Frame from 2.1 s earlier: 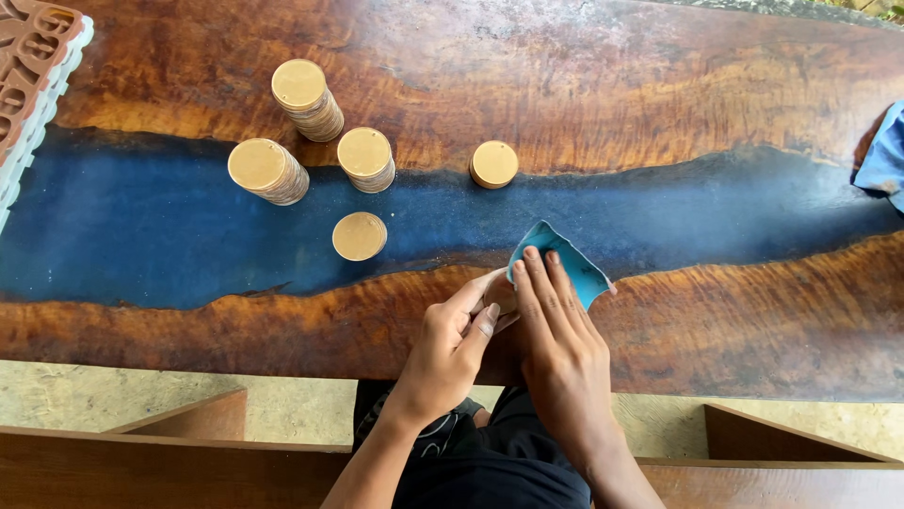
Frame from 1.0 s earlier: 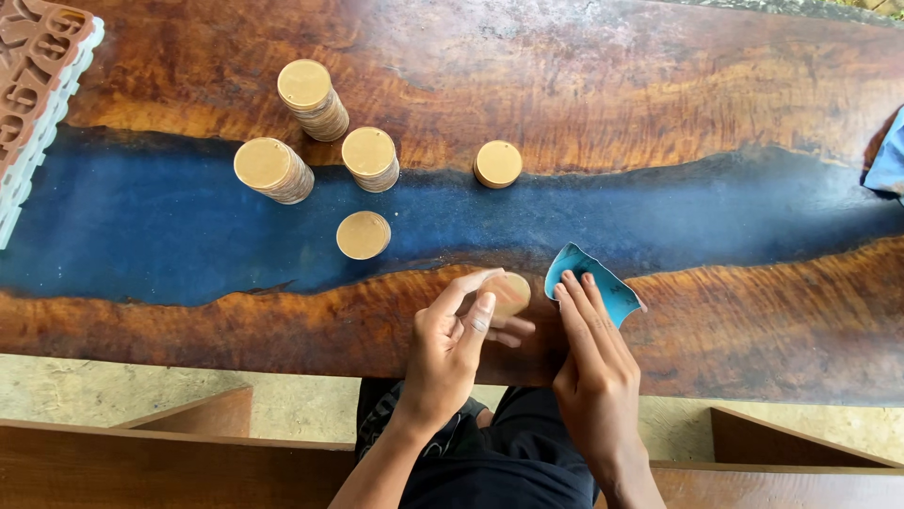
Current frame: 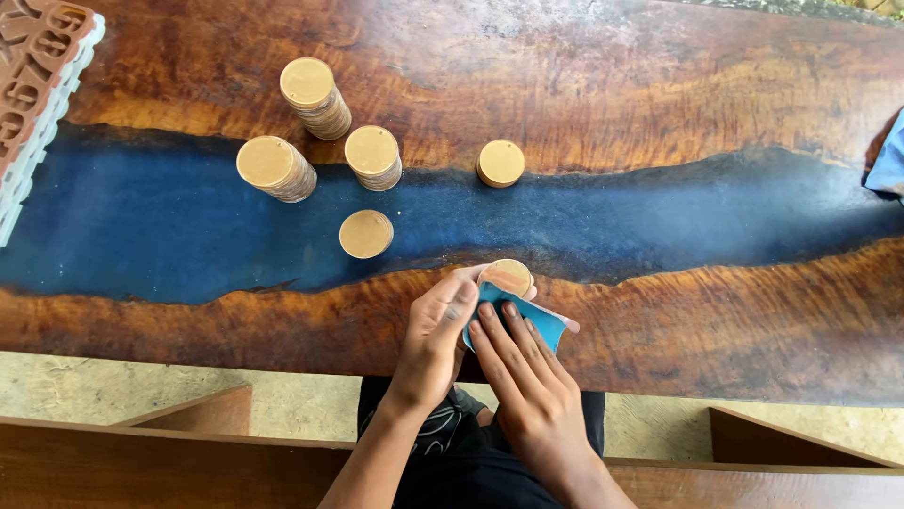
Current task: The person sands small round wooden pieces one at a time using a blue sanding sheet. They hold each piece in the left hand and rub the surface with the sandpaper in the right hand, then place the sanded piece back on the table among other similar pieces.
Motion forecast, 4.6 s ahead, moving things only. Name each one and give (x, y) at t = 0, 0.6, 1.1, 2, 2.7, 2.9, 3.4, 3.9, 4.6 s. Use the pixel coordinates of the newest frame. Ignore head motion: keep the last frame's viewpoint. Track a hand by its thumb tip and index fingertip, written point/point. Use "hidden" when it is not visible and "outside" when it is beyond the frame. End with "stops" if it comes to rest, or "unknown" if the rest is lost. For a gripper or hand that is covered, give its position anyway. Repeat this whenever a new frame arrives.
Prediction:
blue sanding sheet: (520, 320) (604, 292) stops
round wooden disc with reddish marking: (507, 280) (473, 278) (463, 277) (366, 231) (379, 229) (379, 228) (369, 234) stops
left hand: (474, 286)/(505, 268) (503, 308)/(475, 249) (491, 298)/(460, 241) (393, 242)/(351, 208) (397, 237)/(394, 207) (396, 240)/(396, 216) (464, 242)/(456, 201) (509, 183)/(513, 154) (520, 178)/(509, 135)
right hand: (474, 428)/(474, 326) (609, 344)/(575, 302) (606, 342)/(575, 307) stops

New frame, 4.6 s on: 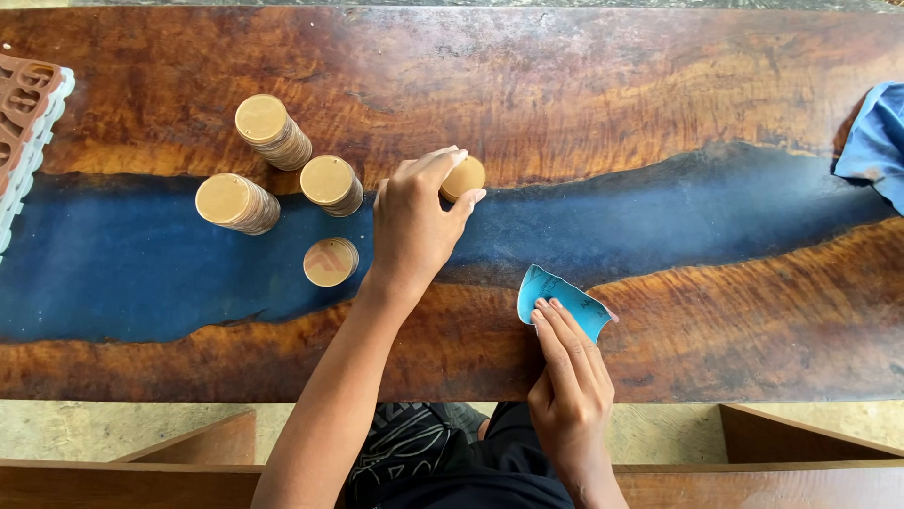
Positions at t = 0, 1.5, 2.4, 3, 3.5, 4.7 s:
blue sanding sheet: (564, 304) (562, 304) (566, 299) (548, 304) (507, 314) (476, 298)
plain round wooden disc: (462, 177) (458, 180) (461, 192) (480, 309) (464, 316) hidden
left hand: (479, 194)/(463, 153) (484, 192)/(446, 150) (483, 212)/(462, 165) (478, 317)/(482, 298) (471, 336)/(473, 308) (451, 323)/(455, 316)
right hand: (568, 346)/(534, 316) (568, 347)/(533, 317) (573, 353)/(541, 320) (563, 357)/(536, 334) (499, 338)/(485, 317) (468, 358)/(445, 314)

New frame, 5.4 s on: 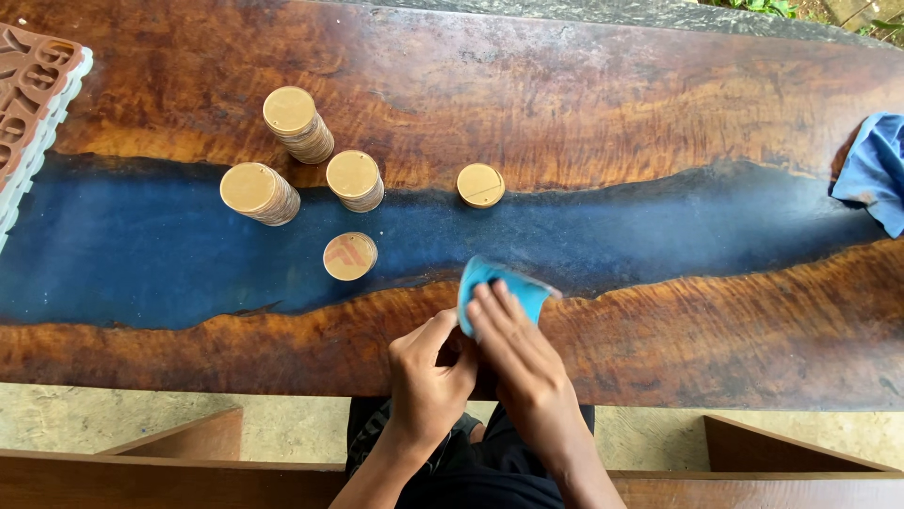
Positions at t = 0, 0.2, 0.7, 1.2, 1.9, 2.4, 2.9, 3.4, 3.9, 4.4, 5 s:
blue sanding sheet: (501, 294) (524, 277) (520, 285) (532, 278) (507, 297) (540, 278) (522, 284) (522, 284) (523, 281) (521, 282) (533, 280)
left hand: (472, 324)/(477, 335) (478, 322)/(478, 308) (481, 325)/(484, 314) (484, 323)/(486, 314) (471, 329)/(463, 351) (475, 323)/(474, 302) (474, 320)/(474, 302) (480, 325)/(476, 306) (481, 324)/(477, 312) (482, 324)/(478, 312) (481, 326)/(470, 326)
right hand: (484, 353)/(472, 310) (527, 332)/(494, 283) (528, 341)/(488, 293) (537, 342)/(504, 280) (488, 346)/(473, 313) (547, 335)/(517, 286) (533, 346)/(479, 299) (532, 339)/(483, 302) (526, 337)/(487, 297) (519, 336)/(486, 298) (543, 347)/(498, 287)

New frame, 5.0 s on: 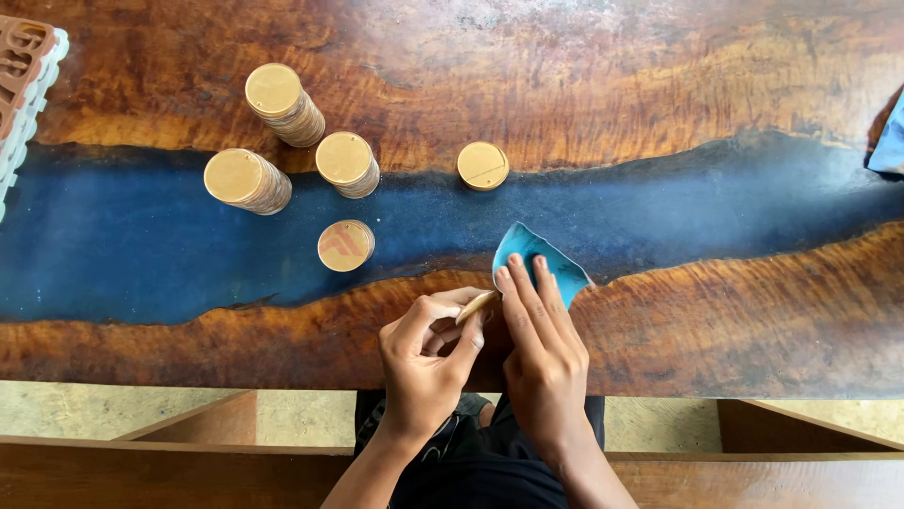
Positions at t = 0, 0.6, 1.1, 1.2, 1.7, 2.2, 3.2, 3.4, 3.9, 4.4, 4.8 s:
blue sanding sheet: (540, 267) (520, 284) (534, 269) (542, 269) (539, 269) (547, 268) (528, 278) (521, 283) (535, 268) (544, 271) (530, 276)
left hand: (484, 318)/(473, 318) (481, 315)/(476, 301) (483, 315)/(481, 303) (488, 315)/(484, 306) (482, 317)/(480, 309) (472, 308)/(457, 279) (480, 314)/(482, 302) (478, 311)/(479, 306) (483, 312)/(486, 302) (482, 312)/(475, 307) (481, 314)/(473, 312)
right hand: (550, 338)/(501, 276) (499, 335)/(478, 302) (545, 335)/(494, 284) (550, 339)/(504, 279) (550, 338)/(503, 278) (558, 335)/(510, 277) (529, 338)/(491, 298) (522, 335)/(483, 301) (542, 328)/(501, 280) (553, 333)/(508, 282) (542, 335)/(496, 292)

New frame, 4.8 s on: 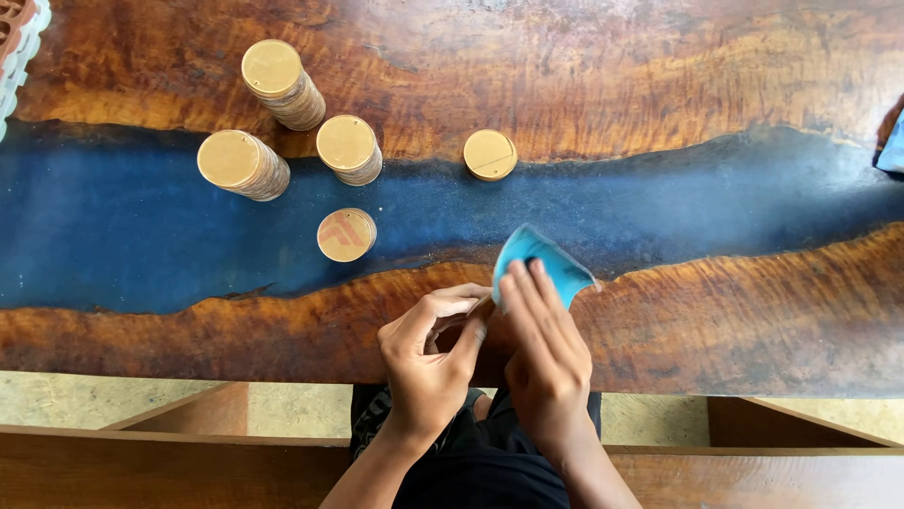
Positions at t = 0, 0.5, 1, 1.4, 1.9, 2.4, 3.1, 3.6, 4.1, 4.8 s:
blue sanding sheet: (541, 269) (552, 264) (545, 275) (543, 265) (518, 296) (537, 271) (530, 280) (546, 262) (523, 299) (531, 282)
left hand: (489, 307)/(481, 305) (493, 310)/(487, 305) (490, 307)/(485, 302) (489, 307)/(469, 325) (485, 304)/(472, 330) (490, 307)/(470, 335) (482, 306)/(476, 325) (487, 307)/(472, 317) (488, 307)/(491, 294) (493, 305)/(496, 295)
right hand: (551, 330)/(505, 285) (559, 333)/(515, 276) (547, 330)/(504, 293) (555, 330)/(505, 283) (499, 352)/(478, 317) (545, 330)/(501, 290) (514, 342)/(490, 304) (555, 326)/(513, 273) (500, 345)/(485, 316) (518, 340)/(495, 303)

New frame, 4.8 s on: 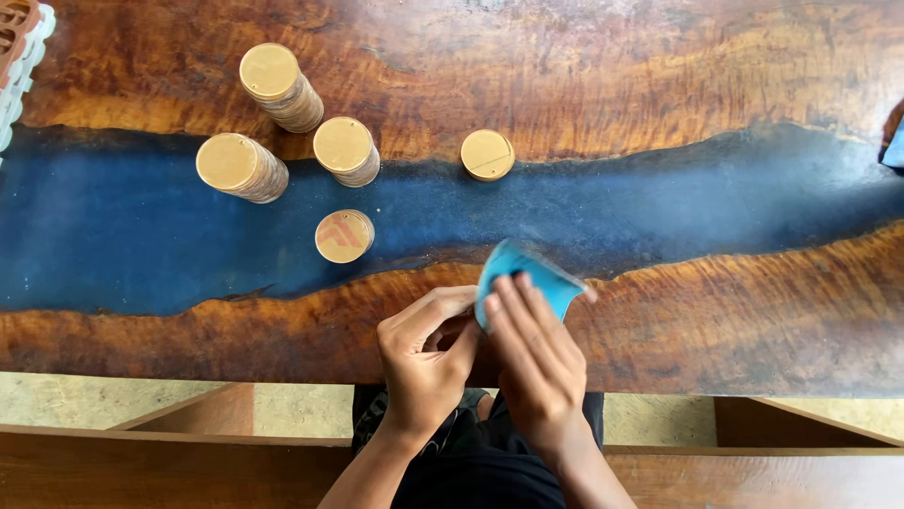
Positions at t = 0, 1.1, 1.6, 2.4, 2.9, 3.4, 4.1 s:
blue sanding sheet: (527, 284) (524, 294) (531, 273) (515, 258) (515, 271) (498, 293) (508, 293)
plain round wooden disc: hidden hidden (470, 304) (464, 282) (464, 283) (452, 290) (454, 286)
left hand: (489, 308)/(492, 298) (480, 305)/(486, 298) (487, 306)/(485, 296) (432, 269)/(481, 244) (412, 261)/(486, 251) (406, 256)/(483, 248) (396, 256)/(472, 240)
right hand: (515, 342)/(491, 305) (510, 345)/(484, 312) (543, 334)/(494, 293) (531, 331)/(475, 267) (523, 337)/(474, 273) (479, 353)/(456, 301) (487, 346)/(464, 299)

